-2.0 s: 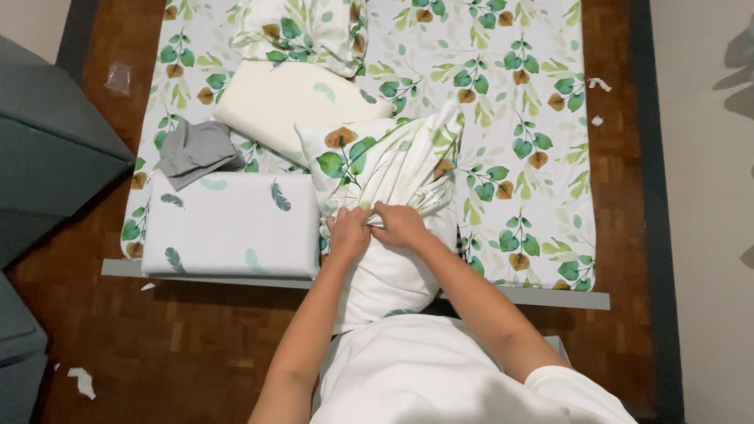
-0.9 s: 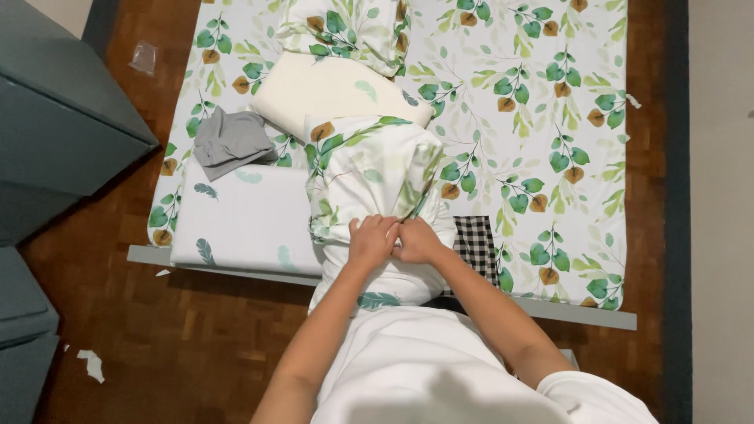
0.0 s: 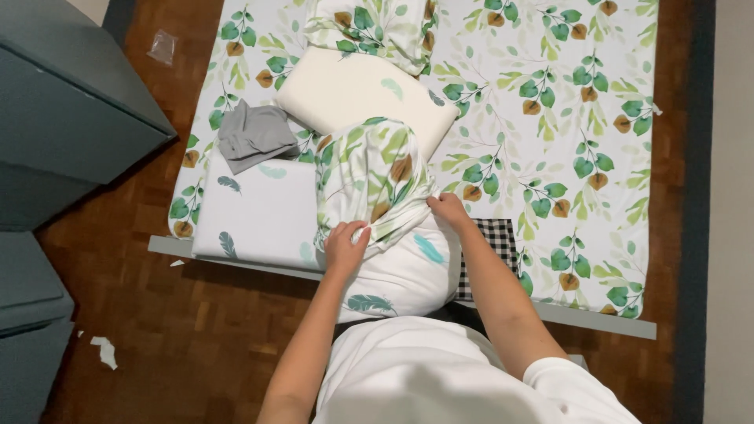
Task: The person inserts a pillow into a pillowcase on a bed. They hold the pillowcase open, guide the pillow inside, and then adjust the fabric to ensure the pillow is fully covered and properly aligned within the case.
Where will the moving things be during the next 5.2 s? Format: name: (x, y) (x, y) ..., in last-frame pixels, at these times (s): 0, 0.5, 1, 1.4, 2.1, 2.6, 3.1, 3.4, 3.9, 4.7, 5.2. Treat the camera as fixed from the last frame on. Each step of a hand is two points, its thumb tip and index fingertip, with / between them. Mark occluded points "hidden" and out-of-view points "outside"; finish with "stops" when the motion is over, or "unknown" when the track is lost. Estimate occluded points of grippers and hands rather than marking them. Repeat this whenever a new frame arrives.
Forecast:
leaf-print pillowcase: (373, 179) (410, 134) (442, 141) (422, 158) (421, 162) (412, 166) (407, 171) (408, 175) stops
white feather-print soft pillow: (398, 271) (428, 263) (417, 267) (413, 265) (417, 270) (419, 272) (415, 271) (415, 272) (406, 268) (412, 270) (414, 272)
left hand: (369, 231)/(366, 227) (388, 194)/(379, 172) (411, 165)/(402, 145) (397, 197)/(401, 177) (399, 164)/(395, 163) (396, 185)/(387, 176) (391, 184)/(389, 184) (399, 188)/(397, 187) (371, 173)/(354, 145) (397, 173)/(388, 166) (399, 178)/(397, 179)
right hand: (425, 202)/(431, 205) (436, 206)/(441, 208) (392, 212)/(393, 217) (444, 155)/(445, 114) (402, 159)/(426, 151) (409, 176)/(404, 123) (403, 171)/(409, 156) (407, 172)/(405, 144) (417, 178)/(411, 152) (419, 163)/(414, 144) (406, 169)/(409, 146)

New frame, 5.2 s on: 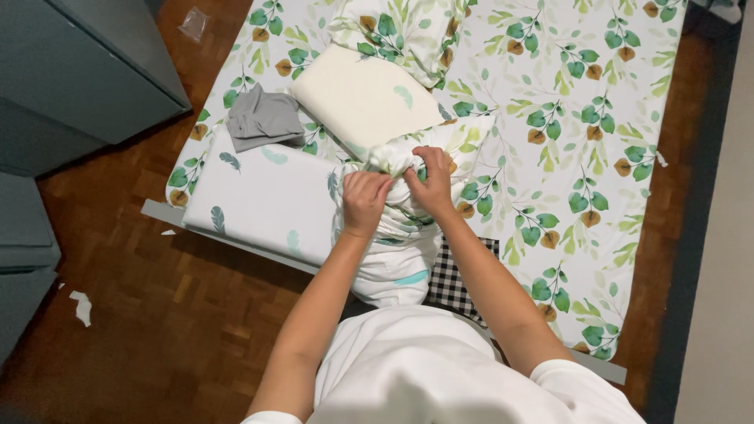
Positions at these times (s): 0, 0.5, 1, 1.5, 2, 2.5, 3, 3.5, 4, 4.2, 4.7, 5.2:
leaf-print pillowcase: (408, 179) (409, 177) (414, 173) (411, 173) (412, 173) (410, 174) (407, 171) (408, 172) (405, 169) (405, 169) (402, 166) (398, 148)
white feather-print soft pillow: (391, 271) (391, 269) (389, 264) (388, 268) (390, 268) (391, 268) (391, 266) (393, 268) (389, 265) (389, 266) (384, 263) (383, 256)
left hand: (394, 177)/(391, 177) (390, 177)/(399, 169) (393, 157)/(389, 142) (383, 155)/(387, 145) (400, 169)/(399, 152) (385, 155)/(359, 124) (400, 159)/(402, 154) (407, 174)/(406, 168) (378, 167)/(363, 147) (384, 166)/(379, 162) (384, 168)/(384, 149) (362, 142)/(363, 129)
right hand: (404, 171)/(411, 151) (415, 157)/(409, 151) (430, 164)/(426, 160) (421, 162)/(422, 165) (420, 174)/(425, 177) (405, 162)/(411, 144) (407, 161)/(404, 146) (402, 172)/(401, 158) (415, 164)/(413, 162) (399, 167)/(409, 160) (399, 166)/(399, 163) (408, 167)/(413, 158)

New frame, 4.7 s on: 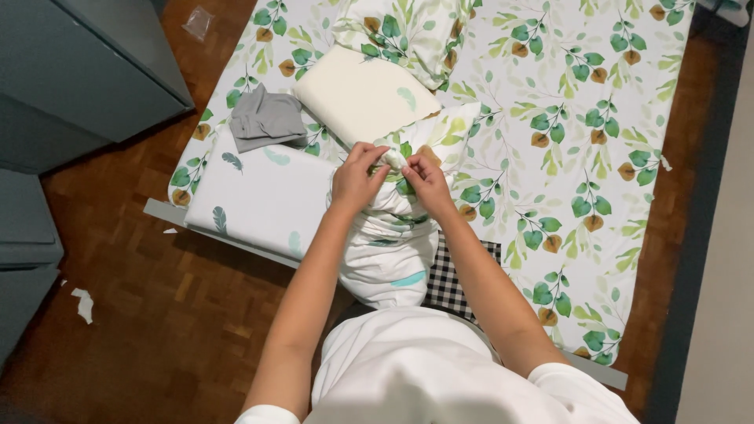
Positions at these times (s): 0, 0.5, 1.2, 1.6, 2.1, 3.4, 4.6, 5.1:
leaf-print pillowcase: (405, 168) (401, 151) (371, 140) (368, 155) (384, 153) (389, 144) (368, 183) (371, 192)
white feather-print soft pillow: (388, 265) (387, 259) (376, 256) (376, 267) (381, 266) (411, 273) (369, 282) (366, 294)
left hand: (388, 171)/(388, 151) (365, 144)/(367, 132) (312, 115)/(316, 112) (294, 93)/(298, 110) (346, 155)/(328, 129) (387, 183)/(377, 165) (322, 219)/(314, 218) (331, 248)/(327, 229)
right hand: (403, 168)/(403, 165) (411, 169)/(417, 161) (368, 212)/(368, 195) (386, 256)/(384, 254) (389, 230)/(392, 233) (408, 195)/(425, 192) (389, 250)/(395, 225) (394, 250)/(402, 246)

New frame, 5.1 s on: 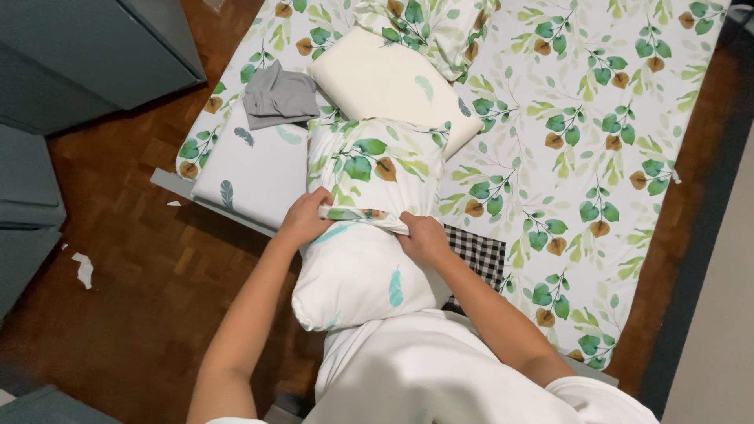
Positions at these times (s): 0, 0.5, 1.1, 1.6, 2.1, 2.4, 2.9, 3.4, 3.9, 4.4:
leaf-print pillowcase: (377, 171) (380, 169) (387, 180) (429, 144) (425, 156) (390, 148) (343, 143) (376, 142) (404, 153) (374, 167)
white feather-print soft pillow: (365, 273) (363, 278) (378, 281) (405, 282) (417, 275) (392, 263) (360, 274) (368, 291) (353, 264) (344, 267)
left hand: (334, 225)/(330, 206) (372, 237)/(378, 232) (377, 257)/(378, 252) (393, 258)/(404, 210) (395, 253)/(401, 238) (343, 239)/(358, 226) (352, 227)/(334, 204) (371, 245)/(363, 210) (344, 225)/(359, 213) (341, 251)/(333, 241)
right hand: (397, 231)/(405, 228) (392, 247)/(382, 230) (438, 227)/(433, 221) (405, 253)/(411, 233) (453, 216)/(444, 206) (427, 215)/(423, 197) (363, 230)/(371, 229) (370, 229)/(376, 231) (373, 238)/(377, 212) (405, 234)/(404, 231)

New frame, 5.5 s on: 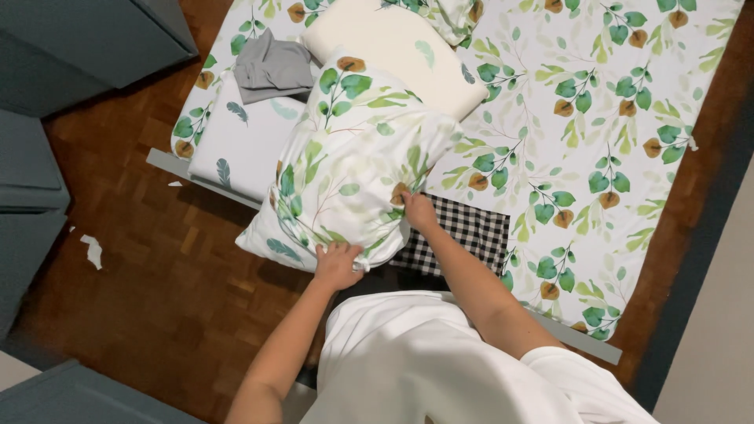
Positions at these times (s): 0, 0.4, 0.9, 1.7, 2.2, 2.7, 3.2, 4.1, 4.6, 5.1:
leaf-print pillowcase: (357, 159) (354, 166) (355, 164) (365, 158) (367, 152) (382, 128) (389, 168) (416, 127) (400, 155) (399, 159)
white feather-print soft pillow: (289, 241) (282, 245) (289, 246) (301, 242) (305, 241) (521, 185) (469, 253) (471, 256) (439, 262) (430, 267)
left hand: (361, 271)/(359, 252) (389, 249)/(377, 224) (383, 239)/(374, 242) (395, 248)/(395, 235) (378, 236)/(384, 215) (420, 238)/(415, 174) (402, 253)/(390, 247) (388, 175)/(366, 153) (398, 230)/(386, 231) (390, 246)/(381, 229)
right hand: (405, 188)/(410, 210) (378, 225)/(385, 242) (440, 163)/(435, 164) (398, 244)/(398, 216) (409, 228)/(408, 220) (432, 221)/(429, 200) (431, 189)/(448, 174) (396, 178)/(402, 198) (440, 205)/(427, 199) (452, 232)/(459, 231)

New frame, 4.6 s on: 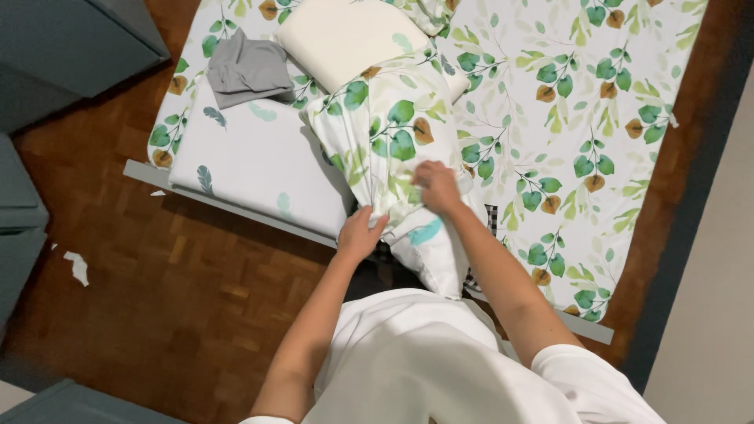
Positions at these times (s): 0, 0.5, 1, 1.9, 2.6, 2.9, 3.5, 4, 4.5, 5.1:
leaf-print pillowcase: (385, 141) (384, 146) (400, 97) (389, 153) (389, 149) (402, 136) (401, 141) (397, 144) (395, 140) (384, 151)
white feather-print soft pillow: (430, 247) (421, 253) (434, 234) (397, 267) (385, 256) (399, 261) (408, 255) (403, 261) (410, 248) (388, 248)
left hand: (387, 218)/(375, 220) (380, 235)/(369, 218) (368, 174)/(373, 161) (382, 233)/(392, 222) (361, 198)/(352, 210) (417, 217)/(407, 207) (381, 268)/(375, 227) (369, 239)/(368, 243) (369, 231)/(347, 212) (334, 250)/(325, 214)
right hand: (428, 190)/(414, 185) (441, 217)/(448, 216) (435, 162)/(442, 165) (459, 220)/(462, 217) (413, 267)/(423, 206) (439, 222)/(436, 208) (457, 226)/(466, 214) (398, 230)/(411, 191) (391, 202)/(400, 163) (436, 226)/(435, 225)

